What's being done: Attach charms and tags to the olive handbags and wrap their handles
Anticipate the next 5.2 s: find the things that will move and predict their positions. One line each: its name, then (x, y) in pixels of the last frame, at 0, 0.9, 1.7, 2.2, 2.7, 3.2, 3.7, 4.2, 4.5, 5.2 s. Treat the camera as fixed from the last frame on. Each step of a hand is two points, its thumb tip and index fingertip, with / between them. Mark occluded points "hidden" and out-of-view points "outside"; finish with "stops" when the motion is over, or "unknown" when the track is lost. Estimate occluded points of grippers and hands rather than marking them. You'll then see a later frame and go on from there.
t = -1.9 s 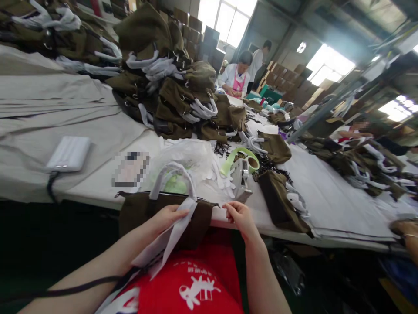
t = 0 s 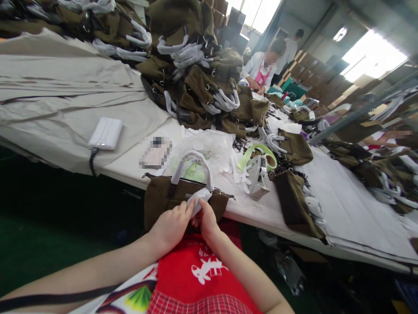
white handle wrapping strip: (195, 205) (190, 218) (198, 205) (189, 215) (190, 210) (190, 211) (192, 211) (191, 214) (189, 213) (185, 200)
piece of clear tape: hidden hidden hidden hidden (263, 184) (262, 194) (247, 197) (198, 205) hidden hidden
right hand: (199, 198)/(193, 211) (201, 196)/(199, 207) (202, 196)/(200, 209) (204, 198)/(203, 212) (267, 184)/(264, 186) (265, 193)/(262, 197) (247, 197)/(246, 201) (198, 205)/(205, 215) (200, 202)/(205, 213) (180, 200)/(181, 214)

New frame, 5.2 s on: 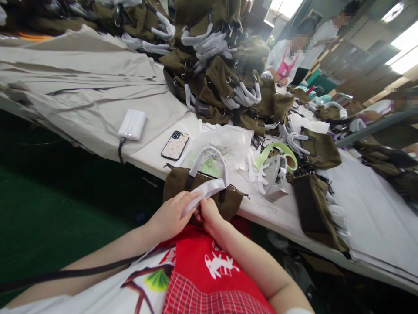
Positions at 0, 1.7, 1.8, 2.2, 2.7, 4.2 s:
white handle wrapping strip: (201, 194) hidden (210, 204) (214, 204) (213, 207) (205, 206)
piece of clear tape: hidden (283, 185) (286, 188) (286, 201) (215, 219) hidden
right hand: (196, 193)/(196, 206) (288, 185)/(284, 189) (290, 190)/(287, 192) (285, 198)/(285, 203) (214, 218)/(215, 225) (225, 205)/(223, 211)

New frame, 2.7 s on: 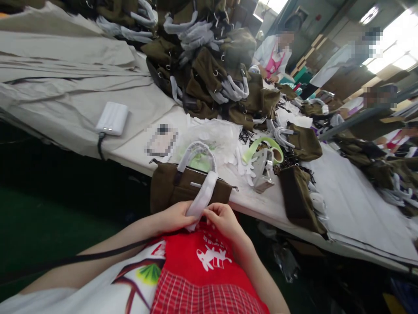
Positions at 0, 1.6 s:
white handle wrapping strip: (201, 201) (193, 199)
left hand: (204, 220)/(205, 215) (177, 181)/(177, 175)
right hand: (202, 211)/(204, 217) (213, 198)/(212, 204)

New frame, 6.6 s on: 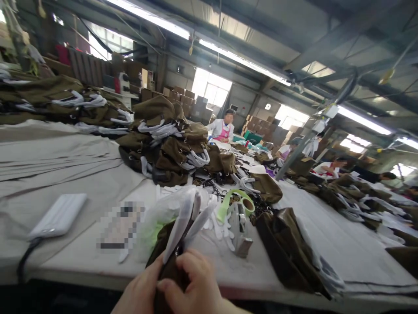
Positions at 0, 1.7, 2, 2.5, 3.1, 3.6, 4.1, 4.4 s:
olive handbag: (171, 262) outside outside outside outside outside outside outside
right hand: (162, 285)/(173, 280) outside outside outside (164, 302)/(166, 309) outside/(148, 307) (154, 283)/(148, 282) (172, 226)/(170, 228)

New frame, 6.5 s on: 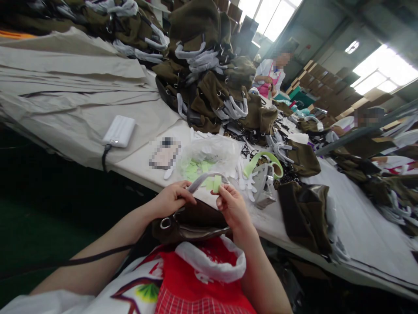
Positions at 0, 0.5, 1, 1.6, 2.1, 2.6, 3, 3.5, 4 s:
small green tag: (216, 183) (198, 196) (198, 191) (194, 188) (203, 191) hidden hidden hidden hidden
left hand: (190, 200)/(193, 203) (195, 200)/(192, 206) (193, 196)/(190, 202) (191, 194)/(189, 199) (184, 209)/(191, 194) (190, 202)/(191, 191) (191, 200)/(188, 191) (191, 199)/(189, 191) (187, 198)/(187, 191)
right hand: (220, 187)/(220, 192) (205, 199)/(204, 203) (214, 200)/(207, 194) (243, 182)/(241, 182) (204, 195)/(202, 197) (189, 220)/(187, 220) (191, 213)/(187, 213) (194, 220)/(190, 215) (193, 225)/(188, 222)

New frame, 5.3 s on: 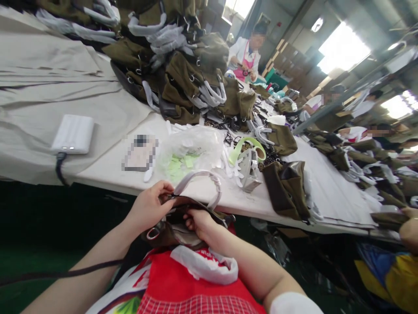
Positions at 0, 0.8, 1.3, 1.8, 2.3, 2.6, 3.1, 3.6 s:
piece of clear tape: hidden hidden hidden hidden hidden (235, 192) (257, 195) (265, 187)
left hand: (179, 199)/(173, 192) (182, 213)/(193, 211) (184, 209)/(188, 210) (182, 204)/(182, 203) (186, 199)/(185, 202) stops

